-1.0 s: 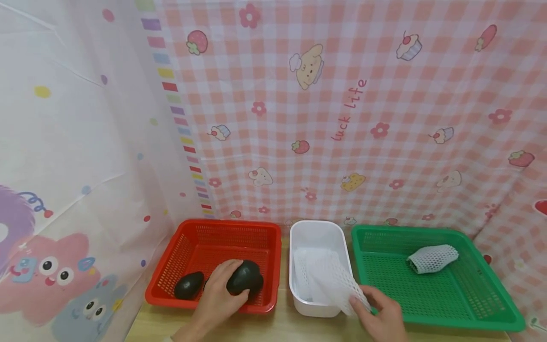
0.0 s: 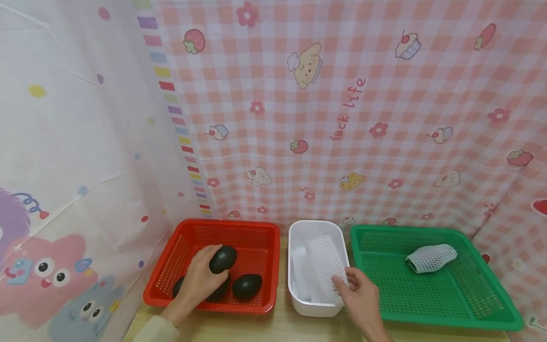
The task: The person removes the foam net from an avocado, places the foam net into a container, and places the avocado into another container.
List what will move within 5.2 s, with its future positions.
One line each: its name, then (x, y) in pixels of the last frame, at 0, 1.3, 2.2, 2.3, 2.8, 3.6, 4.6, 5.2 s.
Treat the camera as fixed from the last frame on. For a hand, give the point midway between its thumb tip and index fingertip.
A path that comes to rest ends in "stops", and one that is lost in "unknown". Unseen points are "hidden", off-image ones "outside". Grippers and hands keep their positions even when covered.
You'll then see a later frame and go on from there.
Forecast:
dark green avocado: (223, 258) (234, 251) (240, 258) (240, 259) (241, 260) (242, 263) stops
white foam net: (432, 258) (432, 258) (432, 258) (432, 258) (432, 258) (422, 256) (421, 260) (421, 264)
left hand: (227, 254) (237, 247) (241, 254) (241, 255) (242, 256) stops
right hand: (332, 268) (322, 267) (363, 254) (370, 254) (388, 248) (410, 250) (417, 257) (420, 254)

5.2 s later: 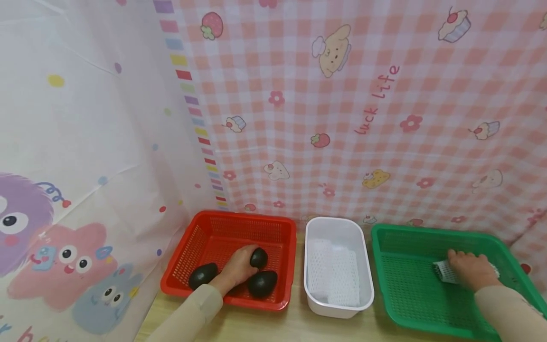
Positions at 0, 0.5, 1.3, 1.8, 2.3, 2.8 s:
dark green avocado: (257, 258) (256, 258) (254, 251) (254, 246) stops
dark green avocado: (456, 271) (455, 268) (454, 262) (449, 270) (435, 282) (416, 297)
white foam net: (450, 271) (451, 268) (453, 262) (448, 269) (433, 281) (415, 297)
left hand: (258, 254) (258, 252) (256, 241) (256, 246) (263, 253) (270, 260)

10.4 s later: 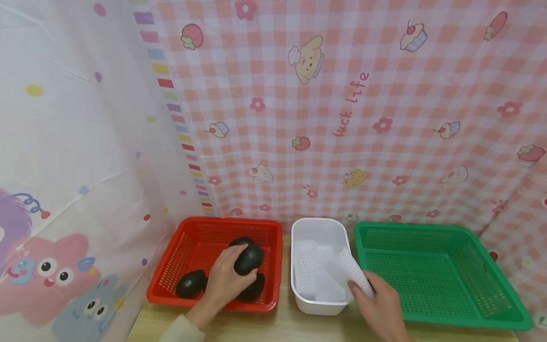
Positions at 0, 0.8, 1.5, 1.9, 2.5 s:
white foam net: (350, 273) (342, 259) (334, 259) (329, 266) (334, 274)
right hand: (348, 274) (340, 258) (336, 257) (334, 259) unknown

